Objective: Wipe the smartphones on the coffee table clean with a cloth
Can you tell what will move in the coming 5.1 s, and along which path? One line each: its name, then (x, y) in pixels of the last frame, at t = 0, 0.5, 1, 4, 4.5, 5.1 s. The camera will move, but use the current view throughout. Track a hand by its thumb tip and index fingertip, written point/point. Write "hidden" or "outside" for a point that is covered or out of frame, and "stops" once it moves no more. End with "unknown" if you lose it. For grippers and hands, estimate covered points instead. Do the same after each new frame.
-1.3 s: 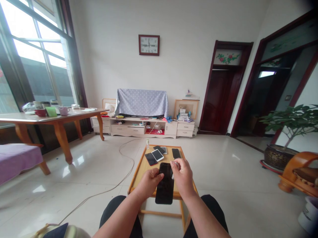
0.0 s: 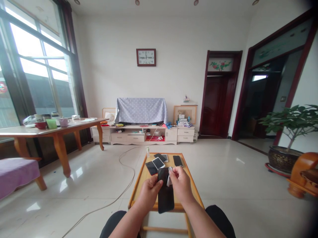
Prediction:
black smartphone: (165, 190) (165, 193) (162, 189) (177, 157) stops
small grey-white cloth: (170, 176) (167, 177) (164, 176) (195, 167) stops
left hand: (166, 181)/(166, 185) (166, 181)/(165, 185) (163, 177)/(161, 182) (186, 155)/(180, 154) (188, 157)/(181, 156) (189, 158)/(182, 155)
right hand: (170, 171)/(171, 174) (168, 175)/(169, 175) (166, 177)/(164, 176) (198, 163)/(196, 166) stops

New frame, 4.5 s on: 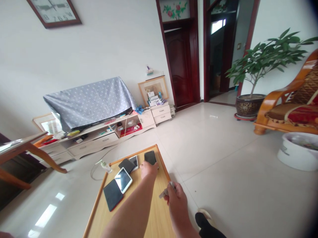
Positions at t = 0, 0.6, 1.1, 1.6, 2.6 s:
small grey-white cloth: (166, 191) (165, 191) (161, 194) (151, 208) (135, 230)
dark blue smartphone: (113, 195) (113, 195) (113, 195) (112, 199) (128, 230)
left hand: (157, 162)/(147, 163) (158, 163)/(148, 161) (143, 170)/(135, 166) (108, 222)/(103, 215) outside
right hand: (169, 183)/(167, 187) (168, 184)/(166, 188) (162, 188)/(162, 189) (148, 207)/(152, 204) (130, 234)/(138, 222)

